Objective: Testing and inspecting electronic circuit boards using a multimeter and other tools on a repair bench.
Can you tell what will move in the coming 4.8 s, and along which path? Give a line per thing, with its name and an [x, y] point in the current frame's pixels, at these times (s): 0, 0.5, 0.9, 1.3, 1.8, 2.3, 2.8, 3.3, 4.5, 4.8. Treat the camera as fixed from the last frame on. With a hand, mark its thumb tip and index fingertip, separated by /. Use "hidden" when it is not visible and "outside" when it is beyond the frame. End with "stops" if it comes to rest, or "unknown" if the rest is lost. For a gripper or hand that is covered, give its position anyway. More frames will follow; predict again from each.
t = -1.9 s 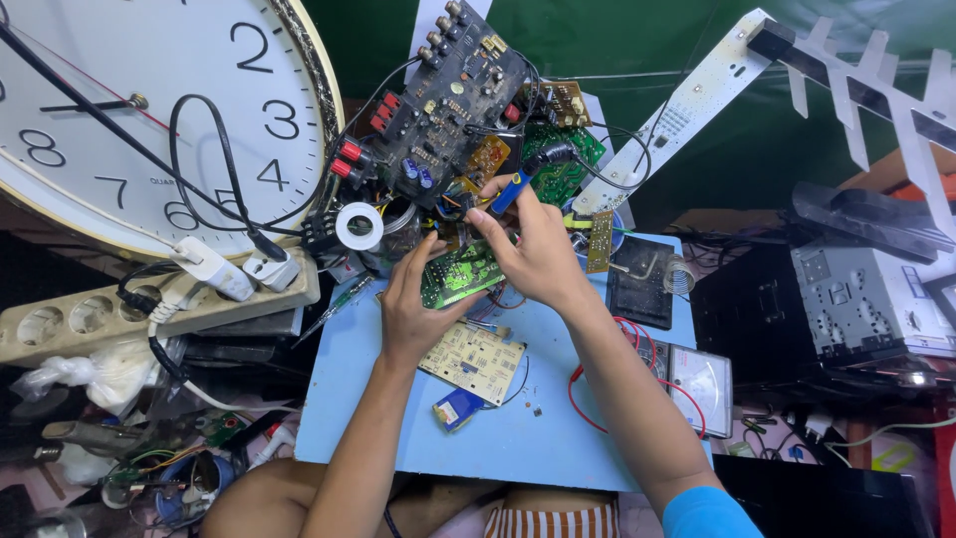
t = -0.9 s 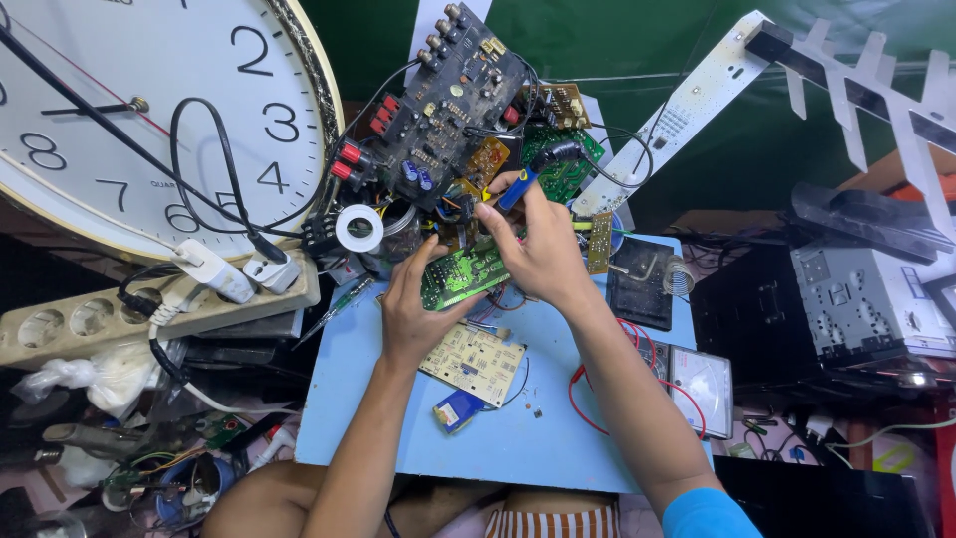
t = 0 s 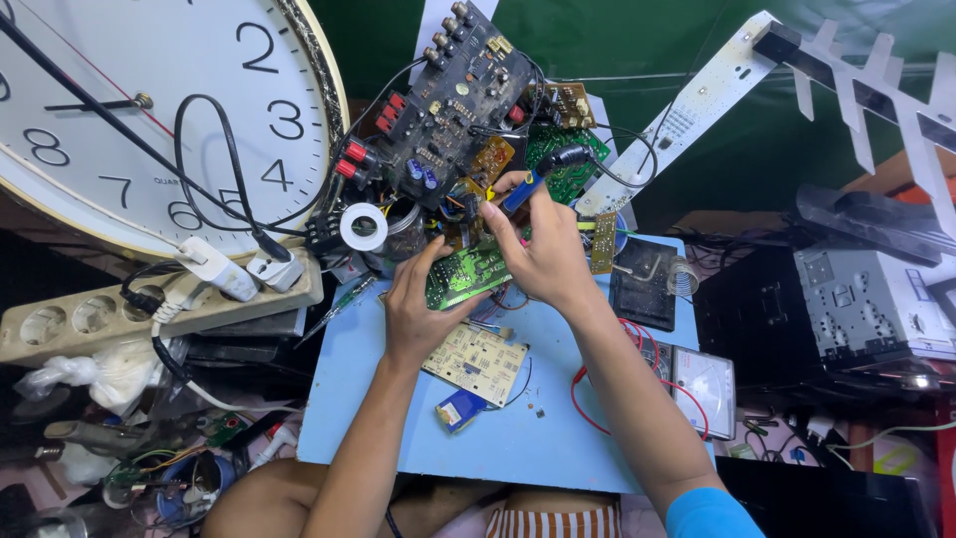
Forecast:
right hand: [489, 207]/[499, 193] [490, 208]/[500, 196] [501, 201]/[509, 188] [501, 202]/[508, 189] [492, 206]/[503, 193] [493, 208]/[501, 194] [498, 203]/[505, 189] [482, 218]/[487, 202] [481, 226]/[478, 208] [483, 229]/[480, 209]

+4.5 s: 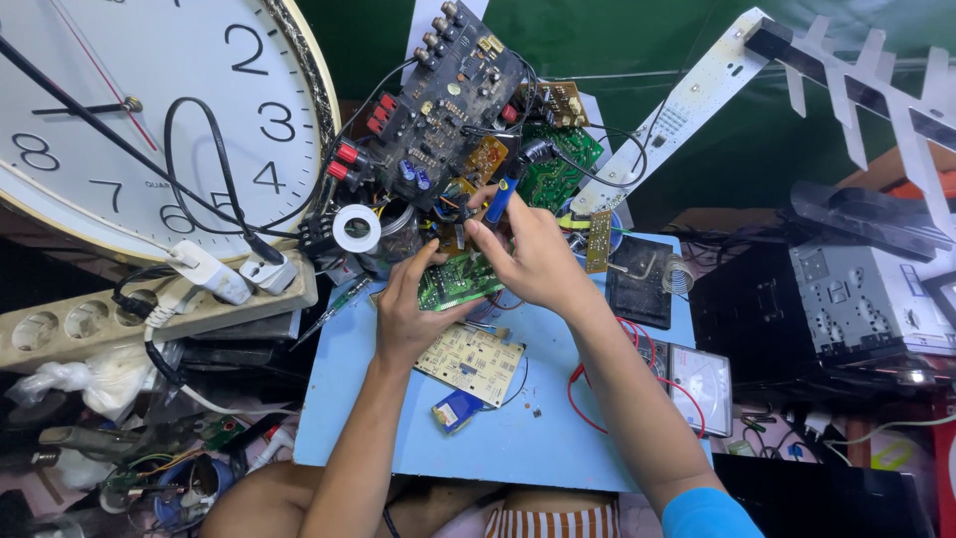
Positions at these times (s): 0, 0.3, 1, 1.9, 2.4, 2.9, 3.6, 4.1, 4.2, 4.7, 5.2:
green rectangular circuit board: [462, 279] [462, 279] [462, 281] [471, 281] [482, 283] [476, 292] stops
left hand: [476, 289]/[434, 242] [474, 289]/[432, 242] [470, 291]/[434, 247] [482, 299]/[446, 247] [488, 306]/[454, 267] [490, 309]/[446, 270] [489, 304]/[447, 268] stops
right hand: [474, 227]/[470, 209] [476, 230]/[472, 210] [471, 235]/[471, 219] [482, 222]/[489, 199] [486, 226]/[496, 209] [476, 241]/[480, 221] stops

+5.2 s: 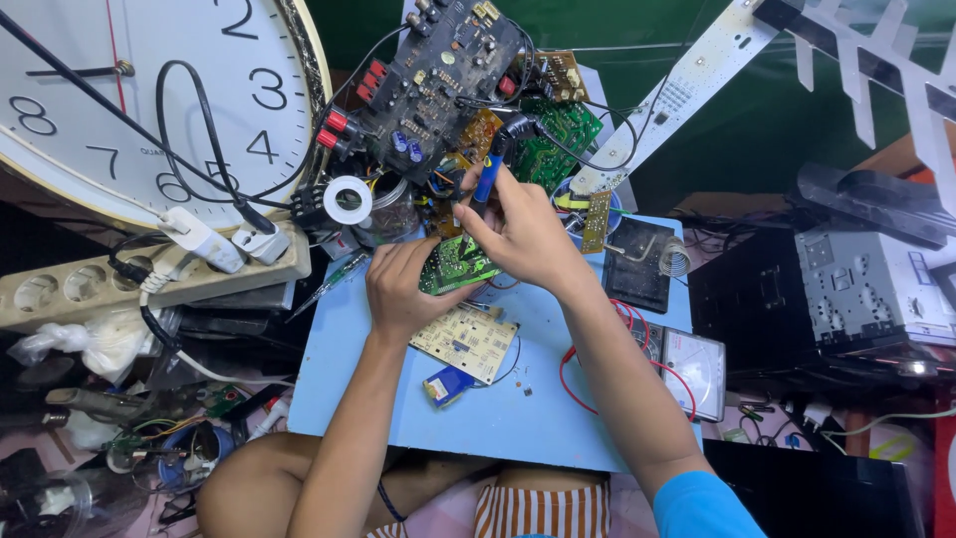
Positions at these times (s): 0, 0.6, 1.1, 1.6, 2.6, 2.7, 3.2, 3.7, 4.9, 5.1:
green rectangular circuit board: [460, 263] [462, 263] [465, 260] [465, 261] [459, 279] [458, 279] [461, 277] [457, 277] [498, 247] [501, 244]
blue-handled soldering iron: [485, 181] [486, 187] [501, 174] [500, 174] [496, 176] [493, 182] [486, 210] [458, 246] [508, 214] [509, 212]
left hand: [480, 275]/[441, 242] [480, 279]/[441, 244] [480, 280]/[441, 240] [481, 283]/[442, 240] [402, 235]/[407, 231] [399, 243]/[398, 245] [412, 271]/[401, 266] [440, 270]/[417, 274] [481, 308]/[483, 307] [479, 308]/[480, 304]
right hand: [465, 214]/[467, 191] [463, 221]/[460, 202] [472, 207]/[477, 184] [473, 206]/[478, 182] [472, 213]/[474, 190] [470, 218]/[473, 197] [467, 234]/[477, 235] [455, 309]/[475, 267] [498, 274]/[516, 251] [500, 272]/[517, 248]

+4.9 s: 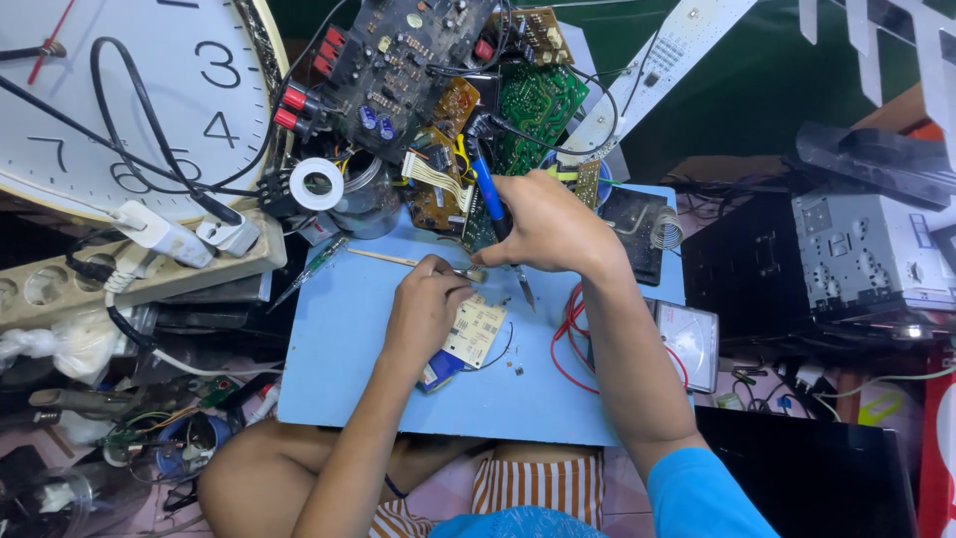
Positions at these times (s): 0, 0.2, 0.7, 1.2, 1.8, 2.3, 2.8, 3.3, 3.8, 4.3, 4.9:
left hand: [467, 289]/[469, 287] [465, 289]/[467, 284] [475, 283]/[475, 283] [464, 266]/[462, 269] [465, 284]/[471, 282] [471, 274]/[467, 277] [451, 256]/[450, 263] [473, 282]/[462, 278] [459, 274]/[463, 262] [475, 277]/[472, 272] [466, 275]/[468, 272]

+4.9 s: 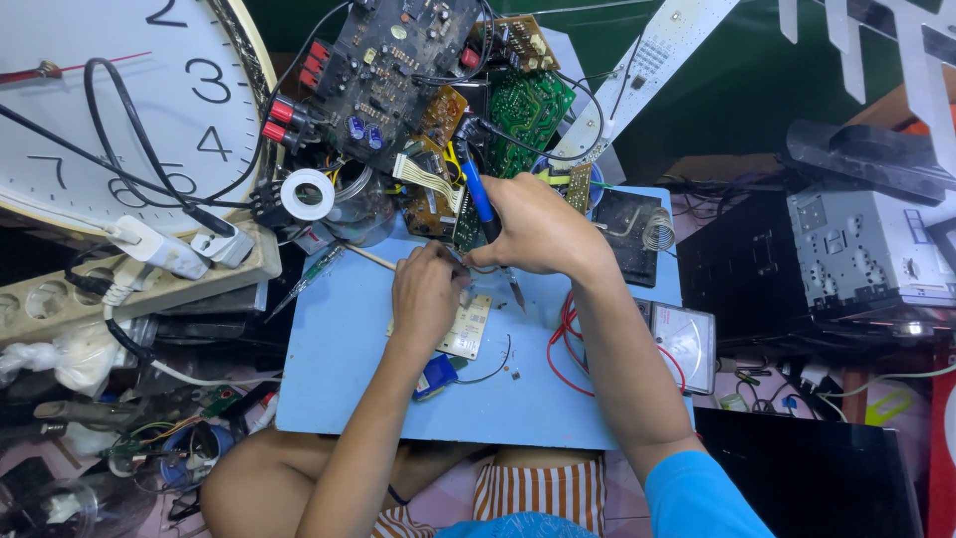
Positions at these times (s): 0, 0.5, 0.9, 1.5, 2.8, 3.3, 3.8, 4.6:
green rectangular circuit board: [469, 226] [470, 226] [447, 257] [431, 267] [477, 275] [480, 273] [471, 272] [468, 269]
blue-handled soldering iron: [476, 191] [477, 193] [443, 226] [430, 237] [492, 177] [514, 160] [502, 167] [471, 187]
left hand: [461, 280]/[463, 277] [440, 265]/[445, 268] [383, 261]/[363, 249] [393, 258]/[382, 253] [447, 262]/[457, 244] [464, 250]/[473, 236] [421, 238]/[420, 232] [467, 300]/[438, 247]
right hand: [472, 254]/[483, 228] [472, 256]/[483, 226] [455, 291]/[462, 247] [443, 298]/[450, 252] [463, 222]/[465, 187] [479, 201]/[482, 170] [462, 217]/[476, 186] [445, 239]/[458, 210]

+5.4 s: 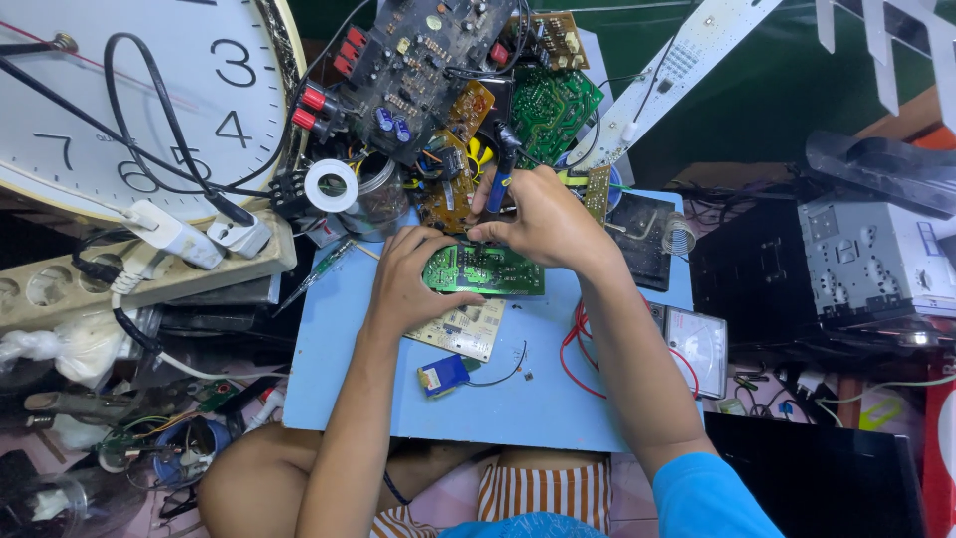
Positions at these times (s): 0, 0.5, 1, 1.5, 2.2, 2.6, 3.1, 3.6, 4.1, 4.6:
right hand: [468, 238]/[477, 213] [467, 235]/[477, 214] [469, 223]/[479, 210] [469, 225]/[477, 215] [474, 229]/[481, 216] [472, 239]/[479, 224] [476, 239]/[483, 226] [481, 230]/[491, 216] stops

